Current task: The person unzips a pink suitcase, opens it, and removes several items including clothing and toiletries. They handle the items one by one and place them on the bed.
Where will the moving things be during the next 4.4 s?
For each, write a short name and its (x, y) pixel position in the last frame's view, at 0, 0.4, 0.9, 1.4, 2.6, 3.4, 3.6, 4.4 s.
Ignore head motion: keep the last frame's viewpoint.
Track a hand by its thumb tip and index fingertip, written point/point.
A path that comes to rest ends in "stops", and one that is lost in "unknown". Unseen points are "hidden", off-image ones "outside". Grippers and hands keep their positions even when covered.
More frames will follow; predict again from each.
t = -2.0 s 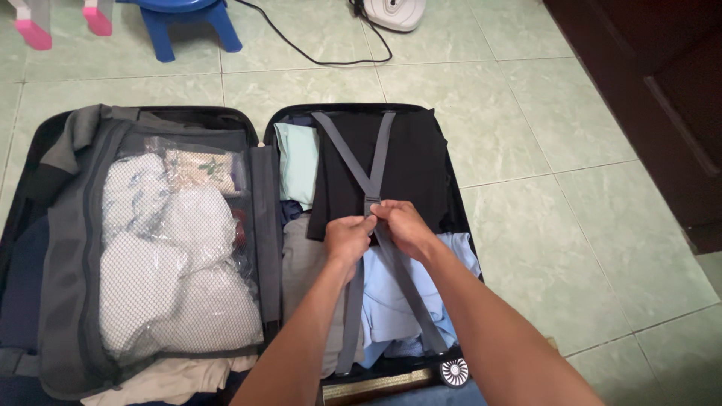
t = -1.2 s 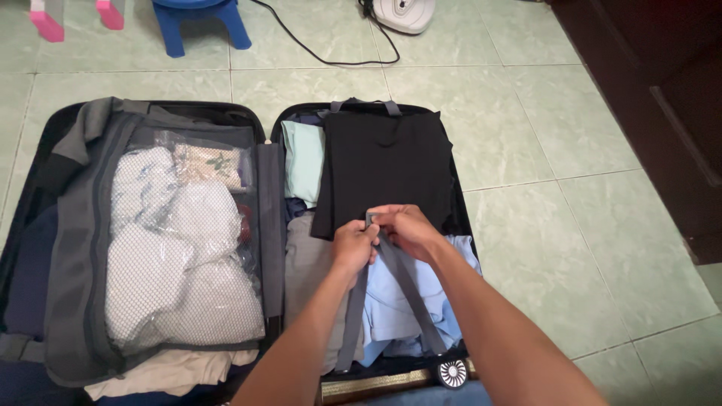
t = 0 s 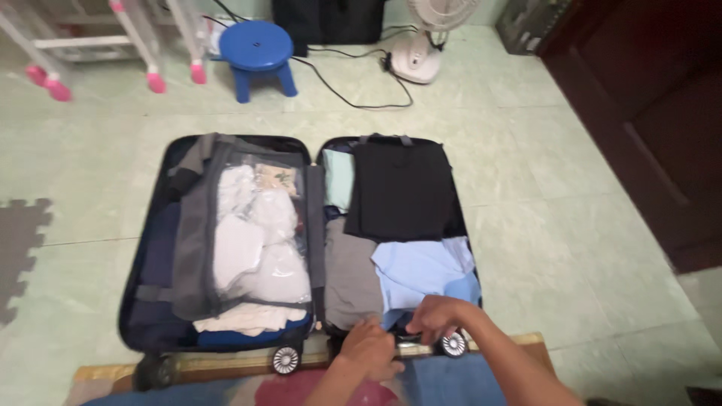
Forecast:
gray mesh zippered divider pouch: (248, 229) (248, 229) (248, 229) (248, 229) (258, 230) (245, 222) (241, 220) (227, 209)
left hand: (400, 367)/(385, 353) (267, 288)/(264, 290) (195, 271)/(204, 261) (179, 288)/(182, 276) (180, 287)/(188, 284) (175, 296)/(172, 289) (185, 262)/(186, 259) (210, 211)/(210, 208)
right hand: (411, 324)/(419, 328) (401, 320)/(402, 316) (221, 251)/(216, 248) (177, 289)/(186, 276) (171, 291)/(189, 284) (209, 296)/(225, 295) (214, 295)/(228, 291) (209, 193)/(200, 165)

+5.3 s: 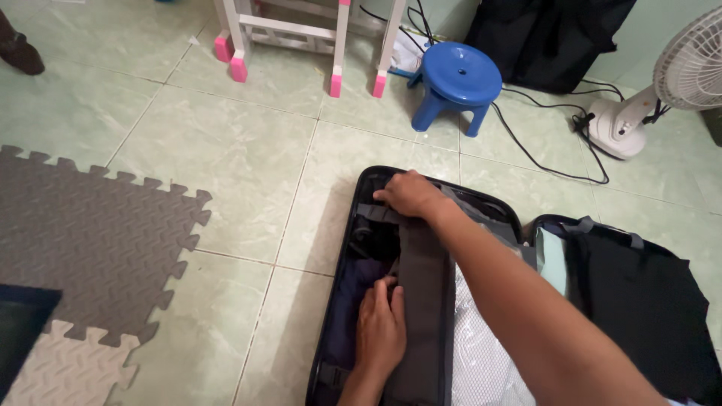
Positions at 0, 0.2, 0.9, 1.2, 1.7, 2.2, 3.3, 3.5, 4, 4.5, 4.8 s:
open pink suitcase: (519, 321) (519, 321) (519, 321) (519, 321) (519, 321) (519, 321) (519, 321) (519, 321) (493, 346) (501, 354) (507, 363)
gray mesh zippered divider pouch: (463, 316) (463, 316) (463, 316) (470, 312) (470, 309) (482, 305) (524, 395) stops
left hand: (398, 290)/(392, 282) (397, 285)/(391, 278) (363, 210)/(369, 208) (367, 212)/(370, 211) (363, 208)/(368, 211) (375, 206)/(367, 214) outside/(469, 386) outside outside outside outside
right hand: (376, 199)/(390, 200) (374, 202)/(386, 210) (371, 214)/(374, 215) (368, 213)/(374, 219) (367, 213)/(375, 215) (388, 225)/(395, 211) outside outside outside outside outside

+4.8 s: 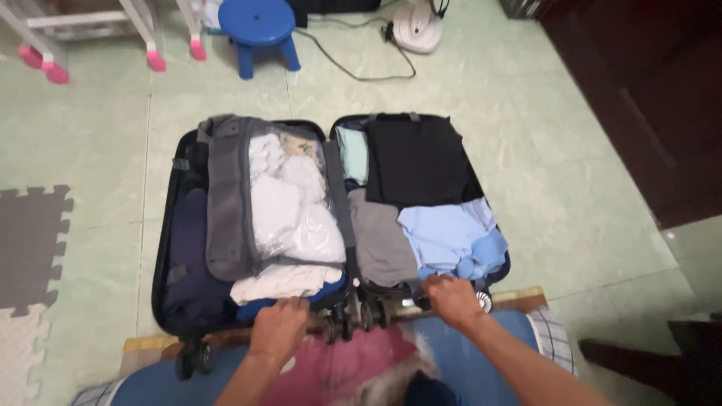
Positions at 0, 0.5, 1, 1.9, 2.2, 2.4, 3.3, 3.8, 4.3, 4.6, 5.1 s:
open pink suitcase: (336, 220) (329, 235) (337, 234) (335, 247) stops
left hand: (298, 320)/(300, 313) (299, 343)/(302, 334) (304, 336)/(303, 330) (299, 358)/(299, 350) (298, 367)/(297, 358) (297, 369)/(296, 360) (287, 362)/(287, 357) (320, 252)/(299, 224) (302, 258)/(283, 221) (301, 249)/(280, 223) (309, 244)/(287, 211)
right hand: (430, 296)/(428, 293) (435, 302)/(434, 300) (440, 295)/(436, 291) (437, 327)/(434, 325) (435, 341)/(432, 338) (432, 343)/(431, 339) (422, 348)/(430, 337) (392, 213)/(395, 188) (373, 214)/(376, 188) (373, 213)/(378, 187) (374, 219)/(383, 190)

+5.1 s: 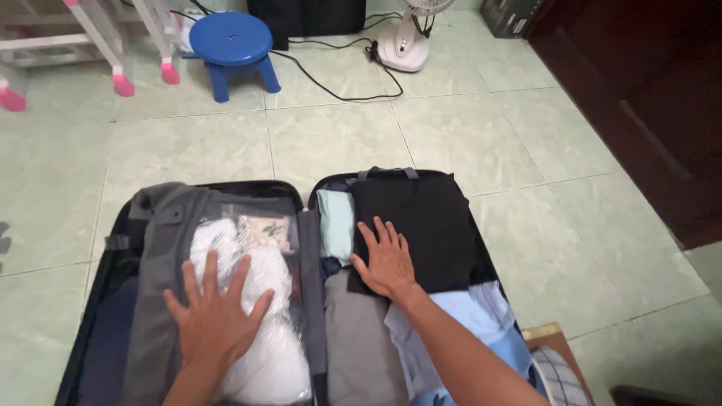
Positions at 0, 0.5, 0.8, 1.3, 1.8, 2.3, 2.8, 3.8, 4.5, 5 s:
gray mesh zippered divider pouch: (226, 299) (226, 299) (226, 299) (226, 299) (226, 299) (226, 299) (226, 299) (237, 303) (278, 290) (265, 278)
left hand: (270, 295)/(244, 255) (255, 325)/(242, 286) (240, 339)/(225, 303) (232, 355)/(223, 324) outside/(212, 402) outside/(275, 398) outside/(320, 376) (192, 333)/(147, 316) (268, 316)/(227, 262) (244, 328)/(214, 270)
right hand: (353, 257)/(363, 223) (328, 272)/(339, 238) (320, 276)/(329, 239) (319, 282)/(328, 248) (376, 321)/(386, 284) (459, 365)/(475, 318) outside/(517, 363) (299, 312)/(300, 270) (246, 238)/(261, 213) (289, 225)/(289, 220)

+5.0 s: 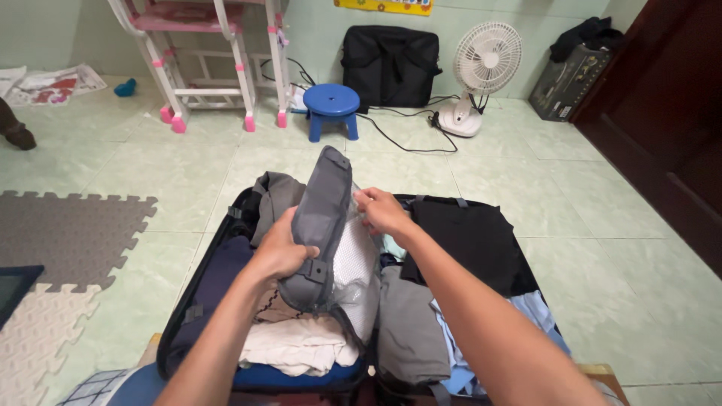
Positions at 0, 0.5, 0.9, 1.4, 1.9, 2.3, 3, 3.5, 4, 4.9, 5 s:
gray mesh zippered divider pouch: (329, 242) (315, 248) (309, 251) (299, 250) (304, 261) (312, 265) (311, 264) (305, 245) (305, 258) (305, 264) (310, 265)
left hand: (315, 251)/(303, 209) (284, 262)/(272, 234) (263, 278)/(252, 261) (215, 297)/(220, 274) (274, 278)/(247, 250) (280, 281)/(248, 247) (259, 279)/(247, 255) (257, 307)/(257, 307) (275, 312)/(268, 329) (274, 333)/(238, 326) (274, 334)/(229, 323)
right hand: (359, 194)/(357, 198) (339, 234)/(343, 225) (323, 253)/(325, 233) (319, 264)/(318, 244) (315, 225)/(318, 209) (290, 192)/(297, 174) (290, 190)/(285, 184) (281, 321)/(292, 309) (279, 324)/(284, 316) (301, 206)/(299, 205) (304, 199)/(302, 199)

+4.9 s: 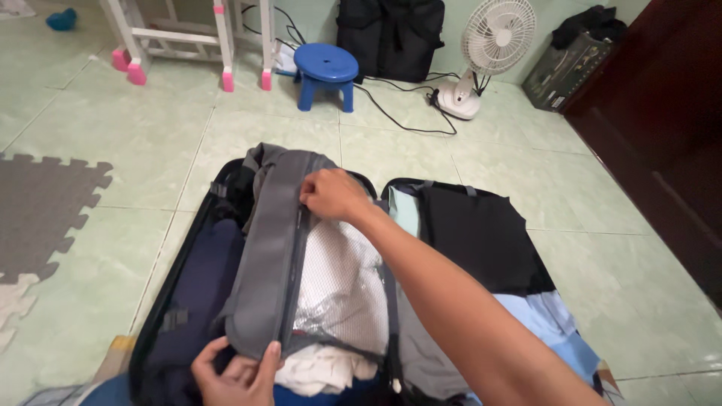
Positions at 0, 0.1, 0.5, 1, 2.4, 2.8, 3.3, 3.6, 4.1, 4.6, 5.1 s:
gray mesh zippered divider pouch: (310, 265) (315, 266) (317, 271) (323, 274) (314, 259) (328, 267) (346, 301) (319, 263) (341, 258) (350, 270) (350, 270)
plastic pack of plain white masks: (329, 268) (329, 268) (329, 268) (329, 268) (332, 234) (314, 225) (374, 244) (440, 252) (495, 236) (461, 245) (443, 249)
plastic pack of patterned white masks: (337, 205) (337, 205) (337, 205) (337, 205) (337, 205) (337, 205) (337, 205) (337, 205) (337, 205) (333, 207) (313, 166)
left hand: (275, 349)/(229, 340) (275, 350)/(218, 337) (273, 336)/(231, 314) (263, 323)/(236, 305) (346, 259)/(314, 229) (317, 234)/(283, 212) (336, 227)/(326, 225) (335, 245)/(302, 227) (313, 277)/(309, 258) (320, 218)/(301, 206) (301, 195)/(283, 192)
right hand: (309, 197)/(306, 195) (311, 188)/(307, 187) (326, 155)/(325, 157) (325, 169)/(331, 166) (361, 248)/(357, 234) (362, 249)/(359, 236) (378, 236)/(364, 232) (433, 239)/(417, 227) (495, 227)/(471, 216) (468, 240)/(450, 234) (450, 244)/(432, 238)

